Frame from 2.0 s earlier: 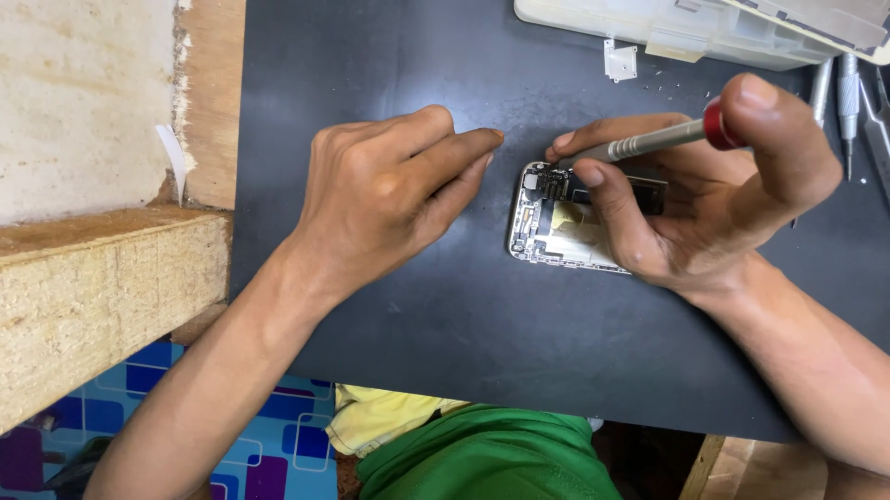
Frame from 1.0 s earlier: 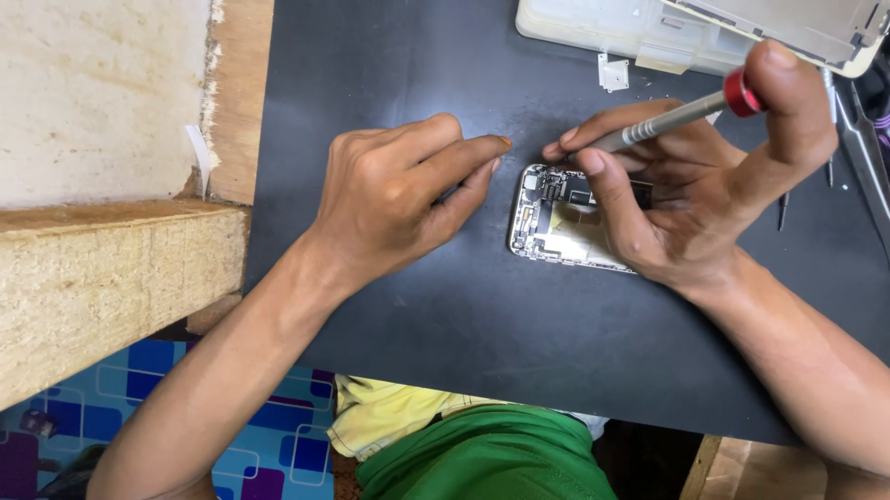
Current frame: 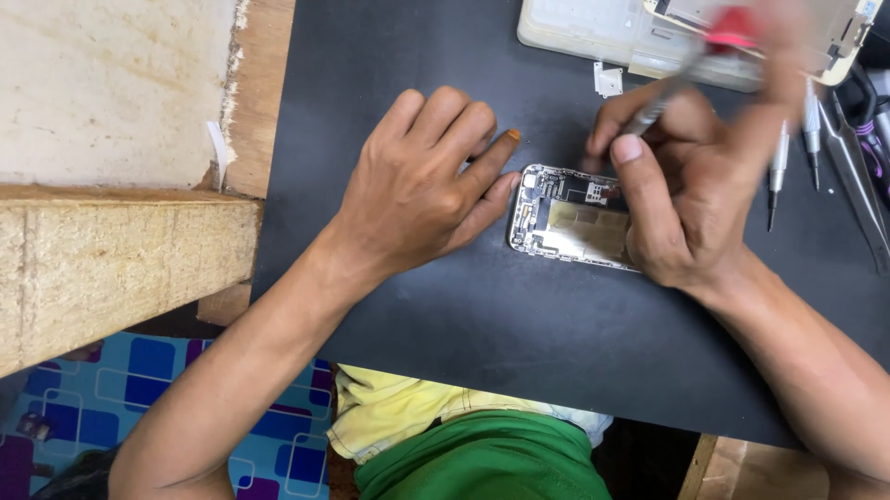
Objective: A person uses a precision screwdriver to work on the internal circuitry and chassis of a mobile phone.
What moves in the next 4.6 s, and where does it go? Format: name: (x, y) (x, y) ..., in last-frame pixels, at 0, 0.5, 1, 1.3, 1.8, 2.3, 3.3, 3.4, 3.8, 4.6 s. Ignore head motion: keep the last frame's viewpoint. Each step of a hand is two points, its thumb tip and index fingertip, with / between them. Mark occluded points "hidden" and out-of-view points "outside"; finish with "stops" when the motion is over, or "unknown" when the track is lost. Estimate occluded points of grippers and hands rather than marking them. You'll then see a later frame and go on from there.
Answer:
silver precision screwdriver with red cap: (667, 92) (549, 184) (561, 161) (591, 129) (603, 144) (591, 156) (584, 164) stops
small square metal cover plate: (530, 179) (530, 163) (531, 146) (525, 141) stops
left hand: (519, 164)/(508, 131) (479, 131)/(486, 130) (463, 131)/(481, 129) (464, 129)/(481, 130) (467, 131)/(484, 130) (470, 131)/(483, 132) (485, 183)/(524, 173) (486, 184)/(521, 173) (482, 189)/(518, 176) (475, 189)/(524, 177)
right hand: (625, 133)/(771, 24) (537, 194)/(531, 180) (555, 151)/(551, 142) (582, 141)/(578, 121) (570, 161)/(670, 105) (559, 166)/(651, 130) (546, 182)/(639, 143) (548, 182)/(640, 143) (549, 171)/(641, 140) (566, 180)/(635, 144)

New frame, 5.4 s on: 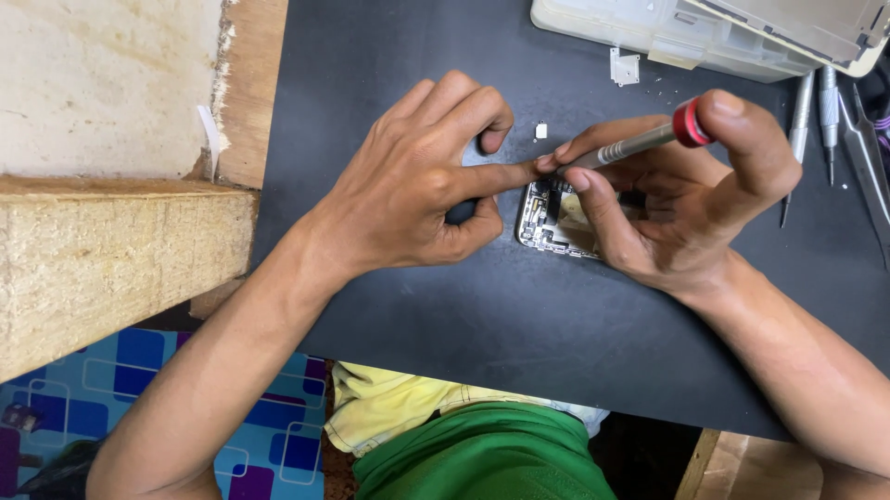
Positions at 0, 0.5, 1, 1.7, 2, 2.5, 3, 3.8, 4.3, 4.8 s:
silver precision screwdriver with red cap: (626, 147) (618, 153) (617, 155) (647, 137) (635, 126) (631, 122) (628, 120) (587, 199) (600, 184) (612, 184)
right hand: (576, 168)/(703, 117) (589, 169)/(690, 120) (563, 167)/(687, 137) (585, 161)/(736, 93) (572, 161)/(718, 73) (572, 156)/(714, 64) (571, 150)/(702, 60) (554, 199)/(642, 193) (557, 185)/(659, 144) (555, 186)/(685, 150)

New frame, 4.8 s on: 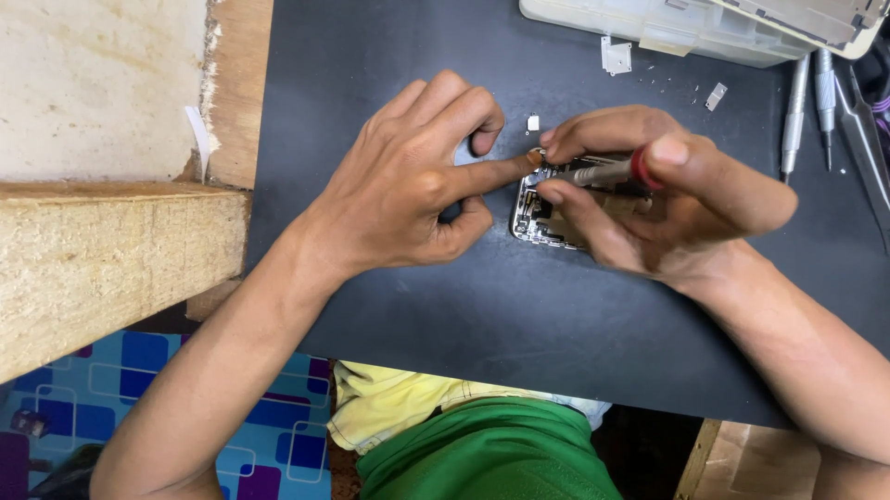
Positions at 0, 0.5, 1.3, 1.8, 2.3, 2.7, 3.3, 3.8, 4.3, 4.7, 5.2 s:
silver precision screwdriver with red cap: (601, 174) (646, 142) (696, 83) (659, 80) (628, 77) (725, 148) (708, 145) (755, 135) (752, 186) (695, 198) (606, 206)
left hand: (470, 177)/(539, 156) (470, 174)/(532, 158) (473, 173)/(550, 156) (519, 175)/(556, 160) (506, 185)/(555, 170) (473, 176)/(544, 168) (478, 173)/(534, 163) (480, 174)/(542, 165) (484, 172)/(541, 167) (545, 242)/(546, 167) (541, 242)/(540, 164)
right hand: (546, 177)/(672, 136) (591, 151)/(723, 108) (655, 91)/(777, 49) unknown

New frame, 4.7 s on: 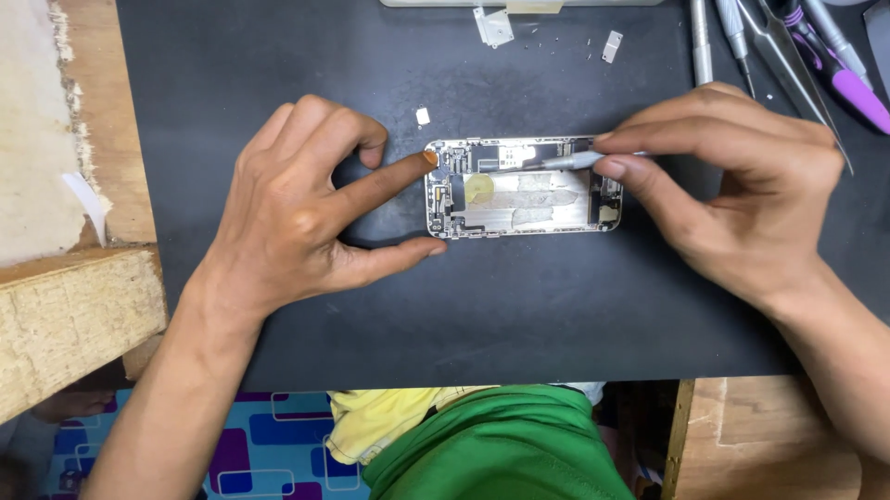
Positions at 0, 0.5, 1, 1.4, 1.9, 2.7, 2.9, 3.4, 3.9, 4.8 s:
silver precision screwdriver with red cap: (595, 158) (510, 184) (507, 176) (504, 179) (503, 179) (519, 178) (519, 187) (524, 179) (520, 182) (533, 184)
left hand: (451, 236)/(426, 159) (447, 237)/(419, 157) (453, 233)/(428, 153) (453, 235)/(428, 151) (451, 233)/(429, 153) (449, 236)/(424, 158) (439, 252)/(415, 175) (442, 247)/(417, 167) (446, 244)/(420, 163) (450, 250)/(428, 169)
right hand: (596, 151)/(610, 144) (526, 182)/(516, 171) (538, 172)/(516, 162) (534, 178)/(513, 166) (531, 180)/(510, 168) (509, 184)/(523, 160) (507, 199)/(518, 152) (504, 200)/(531, 139) (501, 186)/(530, 160) (498, 190)/(526, 156)

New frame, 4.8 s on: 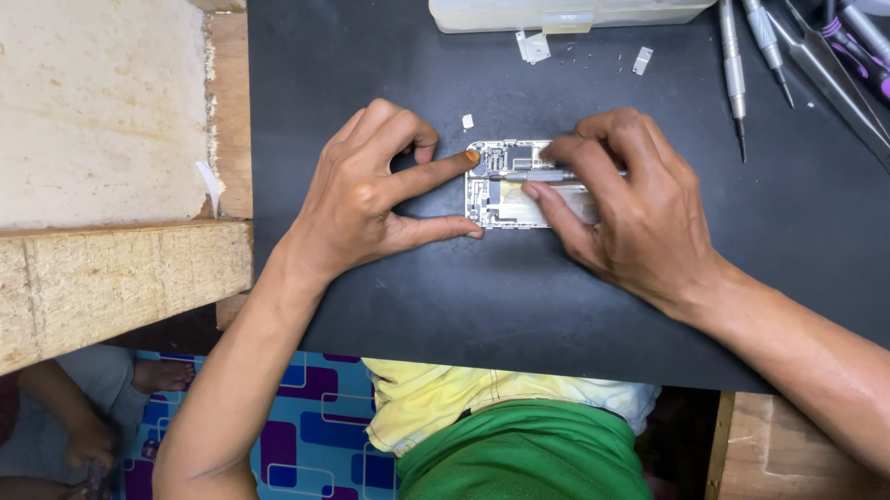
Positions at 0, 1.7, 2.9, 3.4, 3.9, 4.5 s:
silver precision screwdriver with red cap: (563, 175) (614, 122) hidden hidden (498, 102) (534, 75)
small square metal cover plate: (467, 121) (467, 121) (467, 121) (467, 121) (467, 121) (480, 105)
left hand: (485, 229)/(470, 156) (352, 347)/(335, 340) (331, 362)/(337, 374) unknown
right hand: (532, 180)/(558, 150) (605, 121)/(618, 121) (527, 83)/(481, 37) (548, 95)/(518, 53) (470, 127)/(469, 103) (480, 121)/(477, 99)

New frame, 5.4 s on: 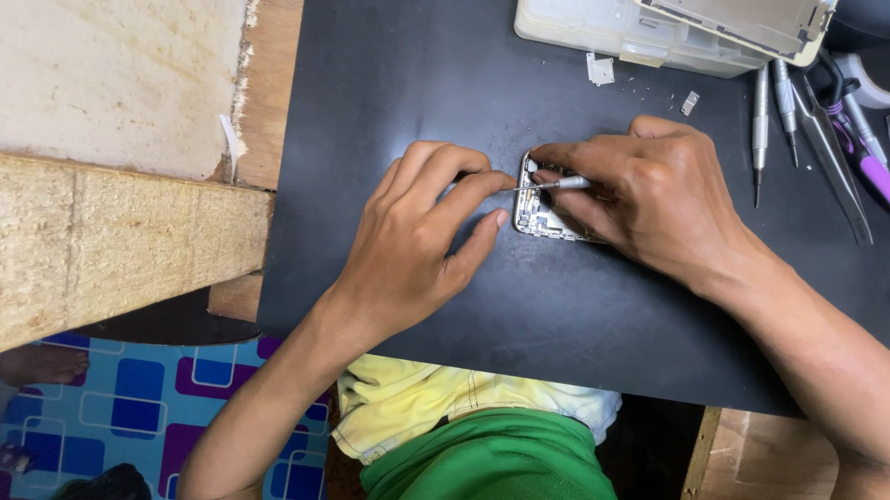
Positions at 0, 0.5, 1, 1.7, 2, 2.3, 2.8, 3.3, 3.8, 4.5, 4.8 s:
silver precision screwdriver with red cap: (577, 182) (632, 171) (679, 161) (716, 72) (657, 44) (639, 56) (644, 51) (651, 51) (644, 57) (649, 84) (646, 84)
left hand: (501, 207)/(507, 185) (521, 217)/(528, 175) (525, 209)/(533, 164) (523, 206)/(534, 165) stops
right hand: (545, 186)/(536, 152) (588, 183)/(587, 147) (669, 171)/(668, 122) (647, 92)/(635, 78) (614, 68)/outside (601, 73)/outside (609, 69)/outside (613, 67)/outside (612, 73)/outside (598, 109)/(720, 11) (594, 108)/(707, 15)

